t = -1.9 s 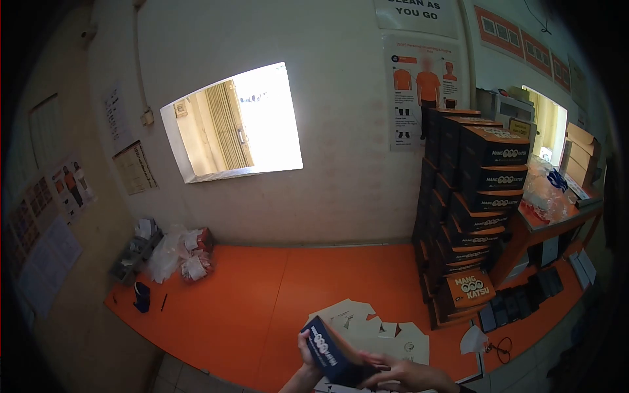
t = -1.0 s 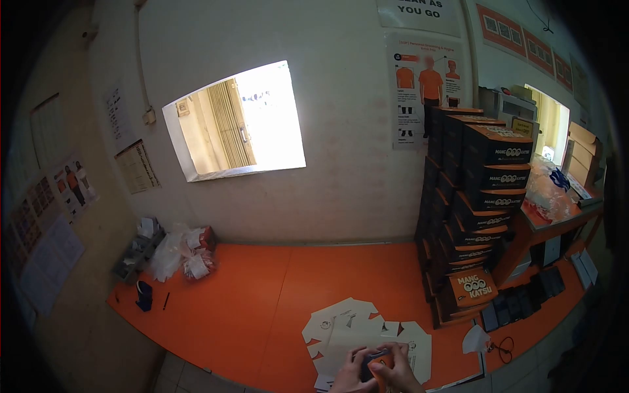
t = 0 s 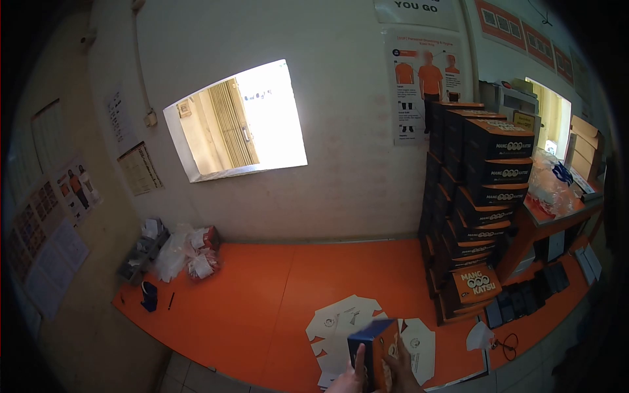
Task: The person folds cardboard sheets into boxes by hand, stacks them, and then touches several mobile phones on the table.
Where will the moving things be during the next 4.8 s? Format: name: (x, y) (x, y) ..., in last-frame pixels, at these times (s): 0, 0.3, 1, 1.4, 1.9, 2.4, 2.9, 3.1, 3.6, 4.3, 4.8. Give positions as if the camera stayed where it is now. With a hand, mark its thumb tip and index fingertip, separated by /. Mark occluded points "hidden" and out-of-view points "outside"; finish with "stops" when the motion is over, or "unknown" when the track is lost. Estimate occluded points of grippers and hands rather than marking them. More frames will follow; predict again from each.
orange and navy cardboard box: (375, 352) (371, 343) (481, 273) stops
orange and navy cardboard box: (356, 339) (356, 339) (356, 339) (356, 339) (356, 339) (369, 351) (361, 356) (361, 350) (379, 364) (319, 363) (349, 375)
left hand: (369, 367)/(351, 340) (356, 359)/(334, 335) (387, 377)/(402, 348) outside/(400, 370) (390, 378)/(401, 356) (393, 387)/(403, 362) (384, 369)/(388, 346) (365, 383)/(364, 368) (367, 387)/(376, 381) (353, 352)/(333, 334) (354, 375)/(357, 366)
right hand: outside/(387, 355) (389, 371)/(418, 332) (478, 295)/(475, 279) outside/(348, 378) (356, 391)/(356, 384) (357, 386)/(356, 381) (362, 369)/(361, 365) (388, 364)/(385, 362) (405, 369)/(407, 360) (383, 355)/(383, 346) (387, 351)/(393, 329)

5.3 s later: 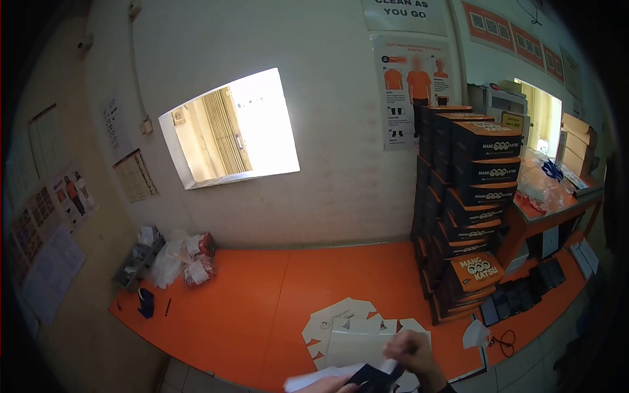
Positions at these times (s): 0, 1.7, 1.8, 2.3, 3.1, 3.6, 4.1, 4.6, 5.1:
orange and navy cardboard box: (349, 379) (375, 360) (381, 376) (437, 361) (549, 337) (562, 301) (579, 292) (577, 292) (561, 300)
left hand: (360, 392)/(363, 381) outside/(367, 385) outside/(370, 343) outside/(396, 352) (522, 343)/(527, 349) (548, 319)/(546, 324) (569, 306)/(561, 294) (569, 320)/(556, 309) (553, 327)/(537, 320)
right hand: (385, 364)/(380, 353) (409, 366)/(411, 349) (403, 386)/(393, 373) (438, 373)/(430, 367) (533, 373)/(538, 364) (566, 310)/(570, 297) (568, 305)/(565, 297) (539, 288)/(536, 285) (532, 294)/(530, 290)

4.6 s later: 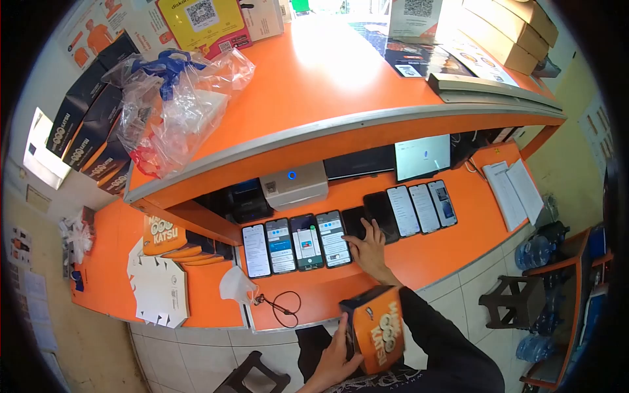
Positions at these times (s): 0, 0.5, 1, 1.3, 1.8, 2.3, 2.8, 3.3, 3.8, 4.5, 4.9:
orange and navy cardboard box: (374, 328) (339, 316) (341, 310) (369, 312) (345, 309) (108, 271) (146, 228) stops
orange and navy cardboard box: (161, 289) (161, 289) (161, 289) (161, 289) (161, 289) (161, 289) (161, 289) (155, 287) (123, 328) (155, 360) (182, 347)
left hand: (362, 355)/(337, 316) (327, 340)/(295, 314) (337, 334)/(305, 304) (375, 342)/(336, 304) (346, 332)/(320, 307) (109, 302)/(111, 288) (131, 268)/(114, 260) (124, 319)/(115, 308) (137, 362)/(142, 360) (156, 353)/(156, 329) (188, 339)/(176, 328)
right hand: (354, 244)/(348, 237) (344, 247)/(338, 241) (349, 351)/(344, 302) (374, 345)/(373, 300) (360, 337)/(384, 295) (260, 355)/(254, 319) (154, 332)/(149, 321) (155, 307)/(157, 305) (133, 347)/(128, 330) outside/(176, 392) (223, 361)/(211, 353)

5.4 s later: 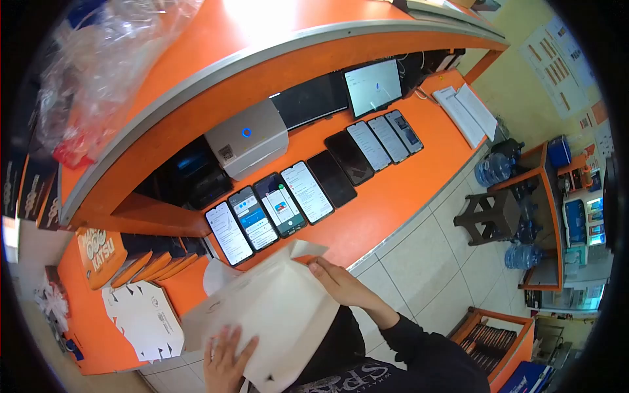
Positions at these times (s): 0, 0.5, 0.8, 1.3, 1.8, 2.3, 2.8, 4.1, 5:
orange and navy cardboard box: (267, 316) (266, 297) (259, 267) (213, 301) (270, 319) (235, 346) (290, 362) (304, 344) (158, 350)
left hand: (244, 363)/(248, 345) (277, 355)/(278, 343) (249, 336)/(238, 317) (238, 328)/(211, 313) (284, 368)/(276, 338) (264, 372)/(222, 330) (276, 360)/(245, 324) (294, 348)/(260, 314) (153, 389)/(133, 370)
right hand: (311, 270)/(308, 265) (286, 338)/(281, 327) (278, 318)/(269, 307) (267, 320)/(259, 311) (296, 328)/(301, 307) (289, 348)/(253, 313) (321, 384)/(265, 380) (280, 346)/(277, 297) outside/(142, 388)

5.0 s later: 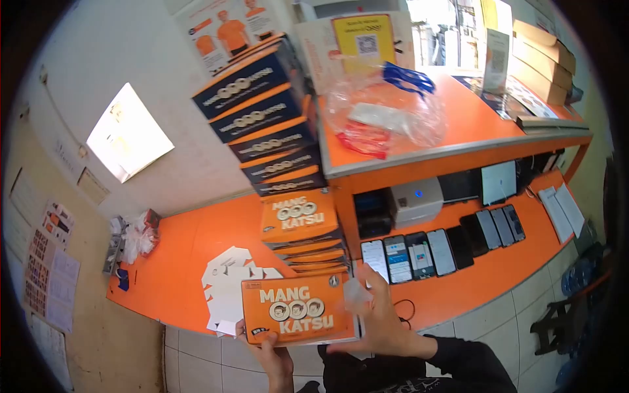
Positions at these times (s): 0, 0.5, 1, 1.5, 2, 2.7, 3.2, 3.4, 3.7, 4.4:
orange and navy cardboard box: (298, 309) (283, 201) stops
orange and navy cardboard box: (230, 298) (230, 298) (241, 300) (223, 297) (185, 291) (162, 298) (162, 318) (169, 323) (211, 312) (190, 318)
left hand: (269, 335)/(249, 316) (172, 344)/(164, 310) (108, 343)/(92, 312) (200, 305)/(201, 286) (176, 315)/(184, 303) (155, 299)/(158, 288) (174, 309)/(171, 300) (172, 316)/(172, 301) (181, 335)/(183, 322) (193, 329)/(193, 319)
right hand: (333, 345)/(335, 299) (278, 234)/(252, 219) (235, 334)/(235, 327) (241, 314)/(242, 311) (177, 295)/(180, 273) (164, 332)/(150, 323) (172, 313)/(162, 307) (170, 315)/(164, 295) (235, 295)/(240, 287) (169, 325)/(165, 313)

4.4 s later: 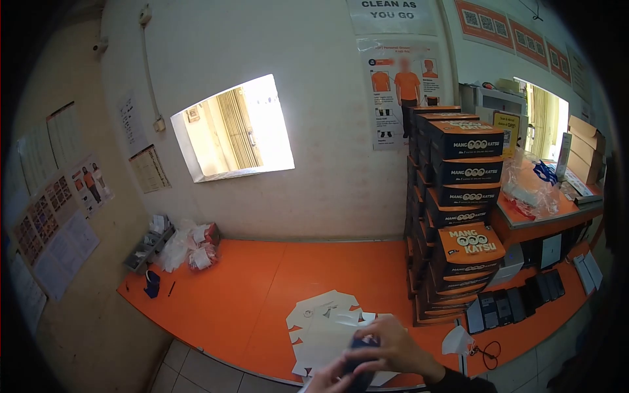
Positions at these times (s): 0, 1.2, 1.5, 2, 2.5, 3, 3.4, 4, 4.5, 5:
orange and navy cardboard box: (362, 362) (377, 360) (365, 358) (375, 359) (354, 348) (375, 345) (376, 363) (366, 343) (405, 308) (470, 225)
left hand: (350, 376)/(351, 364) outside/(356, 369) (348, 389)/(350, 333) (384, 365)/(373, 335) (327, 344)/(350, 341) (358, 360)/(367, 360) (370, 364)/(366, 338) (366, 374)/(329, 341) (350, 351)/(332, 311) (331, 360)/(308, 329)
right hand: (362, 370)/(359, 356) (400, 371)/(405, 356) (411, 340)/(391, 323) (388, 370)/(382, 349) (376, 372)/(377, 358) (378, 345)/(388, 319) (375, 361)/(380, 343) (364, 385)/(383, 342) (401, 340)/(416, 303) (486, 258)/(479, 235)

